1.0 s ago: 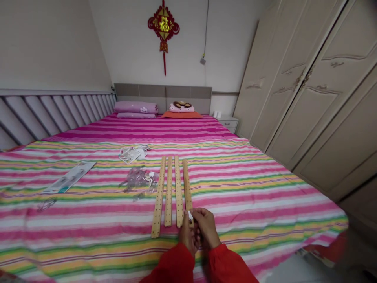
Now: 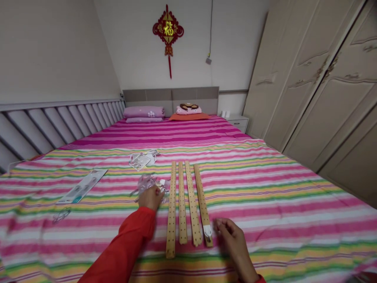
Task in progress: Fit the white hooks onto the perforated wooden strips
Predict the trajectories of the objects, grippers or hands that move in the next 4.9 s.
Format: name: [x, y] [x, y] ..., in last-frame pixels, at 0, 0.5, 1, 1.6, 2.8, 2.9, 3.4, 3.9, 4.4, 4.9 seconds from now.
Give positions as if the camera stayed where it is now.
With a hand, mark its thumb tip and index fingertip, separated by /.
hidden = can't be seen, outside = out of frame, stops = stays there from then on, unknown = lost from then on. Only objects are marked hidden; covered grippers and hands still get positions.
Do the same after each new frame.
white hook: hidden hidden [150, 193] [158, 194] [210, 231] [211, 232] [211, 231] [210, 235] [207, 232] [207, 211]
left hand: [162, 192]/[160, 194] [153, 193]/[154, 191] [148, 196]/[147, 194] [156, 196]/[153, 194] [209, 230]/[208, 234] [211, 230]/[210, 233] [211, 236]/[208, 222] [210, 242]/[208, 222] [208, 232]/[208, 229] [209, 207]/[210, 210]
right hand: [217, 220]/[216, 224] [215, 221]/[214, 224] [212, 224]/[211, 228] [208, 221]/[207, 224] [218, 229]/[208, 231] [219, 229]/[211, 232] [217, 230]/[215, 235] [214, 234]/[214, 242] [216, 234]/[211, 245] [210, 212]/[212, 213]

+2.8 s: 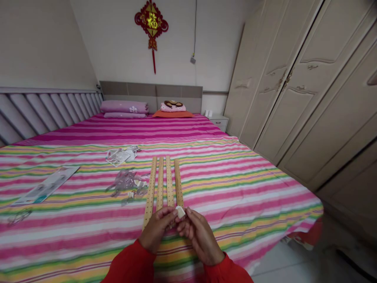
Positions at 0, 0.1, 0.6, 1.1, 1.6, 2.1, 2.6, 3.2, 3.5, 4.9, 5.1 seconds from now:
white hook: [180, 212] [181, 213] [182, 213] [181, 216] [179, 214] [181, 198] [180, 200] stops
left hand: [179, 211]/[180, 215] [181, 211]/[181, 215] [181, 216]/[181, 207] [180, 222]/[181, 207] [179, 213]/[181, 212] [183, 194]/[184, 198] [177, 202]/[182, 196] [176, 204]/[183, 199] [175, 204]/[181, 200] stops
right hand: [186, 209]/[179, 213] [187, 209]/[181, 213] [186, 211]/[185, 215] [184, 215]/[184, 222] [185, 214]/[181, 224] [183, 197]/[185, 199] [182, 201]/[185, 200] [183, 200]/[185, 201] [183, 200]/[185, 201] stops

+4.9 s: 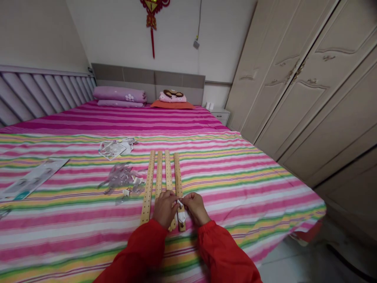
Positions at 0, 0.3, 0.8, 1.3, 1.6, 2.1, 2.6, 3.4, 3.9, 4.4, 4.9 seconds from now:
white hook: [126, 193] [126, 193] [126, 193] [126, 193] [126, 192] [123, 190] [147, 193] [183, 188] [180, 189] stops
left hand: [176, 204]/[180, 201] [178, 204]/[180, 201] [177, 204]/[179, 202] [159, 196]/[163, 193] [122, 192]/[126, 189] [119, 191]/[119, 191] [149, 197]/[147, 191] [176, 191]/[177, 190] [172, 193]/[175, 189] [173, 194]/[179, 187] [173, 195]/[179, 187]
right hand: [179, 197]/[186, 200] [179, 198]/[186, 199] [179, 199]/[186, 201] [180, 194]/[188, 202] [182, 192]/[189, 204] [184, 191]/[191, 205] [177, 194]/[175, 191] [186, 185]/[186, 187] [180, 186]/[182, 185] stops

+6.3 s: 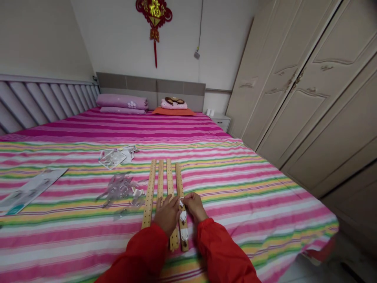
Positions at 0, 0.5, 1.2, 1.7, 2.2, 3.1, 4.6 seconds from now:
white hook: hidden hidden hidden hidden hidden [130, 193] [144, 195]
left hand: [178, 209]/[183, 200] [179, 210]/[183, 201] [132, 192]/[139, 188] [132, 192]/[138, 190] unknown
right hand: [182, 198]/[186, 199] [182, 198]/[186, 200] [186, 192]/[188, 202] [186, 191]/[187, 201] [186, 192]/[188, 202] [141, 200]/[142, 198] [153, 189]/[150, 198]

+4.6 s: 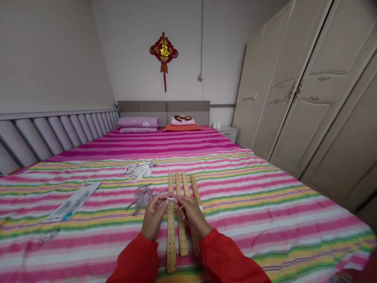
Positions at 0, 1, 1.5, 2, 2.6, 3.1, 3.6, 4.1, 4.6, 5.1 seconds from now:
white hook: [172, 200] [203, 202] [206, 203] [204, 204] [202, 198] [199, 192] [198, 196] stops
small clear plastic bag: [161, 200] [152, 219] stops
left hand: [170, 200]/[168, 198] [206, 204]/[204, 197] [205, 202]/[201, 199] [205, 204]/[201, 198] [205, 200]/[199, 197] [200, 191]/[197, 190] [199, 195]/[198, 193] [197, 196]/[199, 195] [196, 196]/[199, 195] [197, 198]/[201, 197]
right hand: [179, 194]/[176, 203] [204, 201]/[205, 202] [205, 199]/[205, 199] [204, 200]/[203, 199] [204, 193]/[206, 195] [203, 194]/[203, 195] stops

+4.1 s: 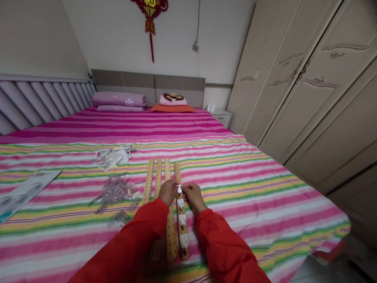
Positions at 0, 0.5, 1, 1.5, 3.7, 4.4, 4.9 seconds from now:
perforated wooden strip: [180, 204] [180, 204] [180, 204] [180, 204] [186, 227] [186, 234] [186, 234]
white hook: [180, 189] [180, 190] [180, 191] [180, 191] [184, 210] hidden hidden
white hook: [137, 195] [137, 195] [137, 195] [137, 195] [134, 188] [172, 215] [184, 217]
left hand: [178, 188]/[181, 187] [177, 187]/[181, 186] [178, 190]/[183, 189] [179, 189]/[180, 190] [134, 187]/[131, 190] [169, 212]/[168, 210] [182, 215]/[184, 210]
right hand: [181, 186]/[183, 188] [181, 186]/[184, 188] [181, 186]/[185, 188] [181, 187]/[183, 189] [192, 204]/[191, 212] [185, 204]/[178, 208] [187, 217]/[183, 212]

